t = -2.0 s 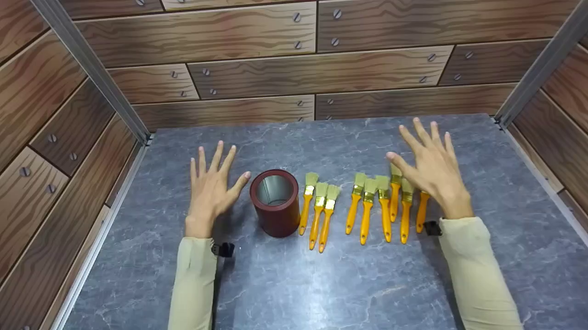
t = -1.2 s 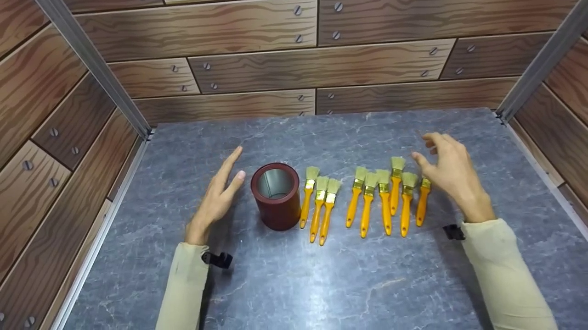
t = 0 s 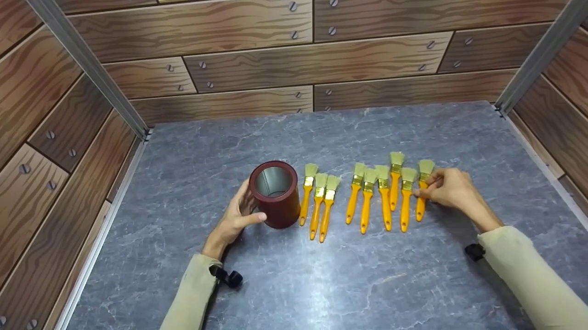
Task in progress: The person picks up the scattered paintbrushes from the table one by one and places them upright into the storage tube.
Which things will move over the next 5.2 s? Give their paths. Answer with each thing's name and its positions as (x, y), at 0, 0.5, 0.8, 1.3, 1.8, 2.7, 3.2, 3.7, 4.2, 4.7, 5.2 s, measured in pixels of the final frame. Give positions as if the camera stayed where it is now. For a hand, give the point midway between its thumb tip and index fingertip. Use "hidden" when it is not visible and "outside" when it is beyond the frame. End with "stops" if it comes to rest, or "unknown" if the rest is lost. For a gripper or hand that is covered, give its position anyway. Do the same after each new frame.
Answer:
paintbrush with orange handle: (423, 191) (424, 190) (426, 188) (419, 168) (388, 148) (318, 135) (286, 143) (271, 160) (263, 183) stops
right hand: (425, 193) (428, 194) (428, 193) (421, 175) (392, 159) (324, 149) (293, 155) (281, 170) (286, 169) (313, 170) (352, 169)

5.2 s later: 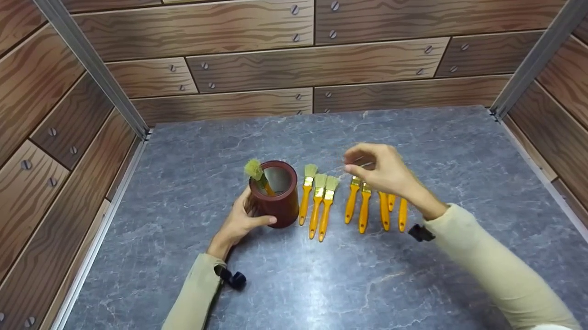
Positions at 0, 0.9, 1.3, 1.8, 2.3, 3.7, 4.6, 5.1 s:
paintbrush with orange handle: (403, 204) (403, 204) (405, 200) (408, 199) (410, 195) (333, 141) (281, 142) (271, 190)
right hand: (351, 170) (397, 196) (405, 207) (410, 208) (412, 204) (340, 160) (290, 158) (281, 159)

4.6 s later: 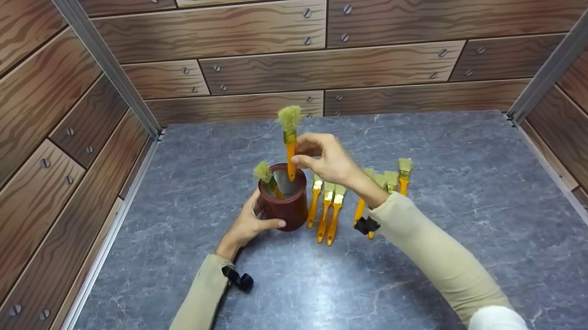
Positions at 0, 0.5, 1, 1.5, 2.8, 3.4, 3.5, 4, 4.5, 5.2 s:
paintbrush with orange handle: (291, 145) (280, 193) stops
paintbrush with orange handle: (404, 186) (404, 186) (404, 186) (404, 186) (407, 188) (410, 185) (411, 180) (389, 152) (346, 141) (293, 141)
right hand: (299, 161) (291, 162) (302, 165) (344, 171) (410, 191) (414, 189) (413, 185) (392, 161) (352, 154) (302, 154)

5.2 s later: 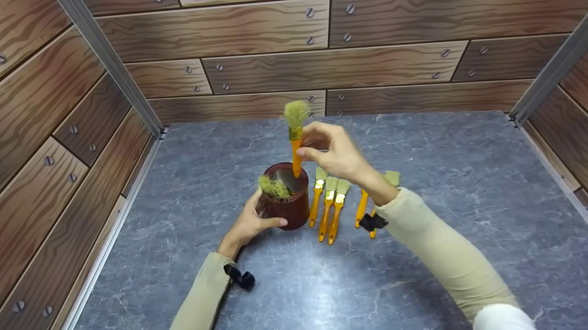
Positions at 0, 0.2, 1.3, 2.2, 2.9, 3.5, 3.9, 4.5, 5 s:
paintbrush with orange handle: (296, 140) (287, 145) (269, 178) stops
paintbrush with orange handle: (392, 180) (392, 180) (392, 180) (392, 180) (395, 203) (399, 201) (401, 202) (402, 178) (373, 158)
right hand: (305, 153) (296, 157) (298, 165) (361, 178) (394, 206) (402, 207) (404, 208) (404, 185) (377, 167)

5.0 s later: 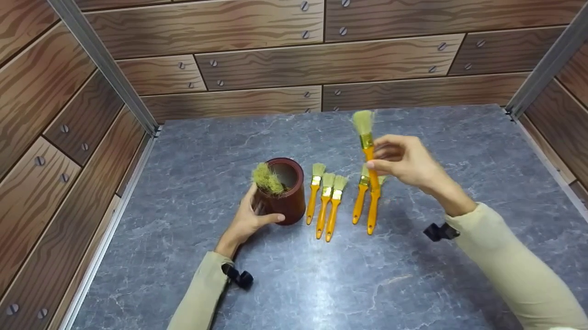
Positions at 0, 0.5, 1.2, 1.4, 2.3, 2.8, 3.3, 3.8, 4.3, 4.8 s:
paintbrush with orange handle: (369, 154) (337, 136) (289, 136) (283, 139) (273, 167) stops
right hand: (374, 163) (343, 151) (298, 150) (292, 151) (285, 159) (315, 166) (354, 181) (375, 203) (383, 208) (385, 204)

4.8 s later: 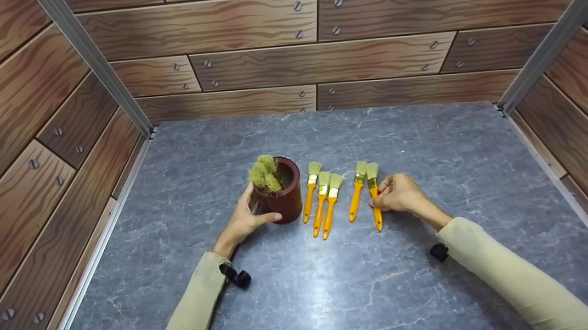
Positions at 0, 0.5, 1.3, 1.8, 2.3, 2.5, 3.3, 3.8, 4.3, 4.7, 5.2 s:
paintbrush with orange handle: (375, 196) (373, 172) (342, 146) (313, 133) (289, 132) (282, 134) (278, 157) (280, 165) stops
right hand: (381, 201) (377, 182) (349, 160) (321, 149) (300, 147) (296, 148) (287, 151) (296, 149) (328, 163) (349, 182) (362, 195)

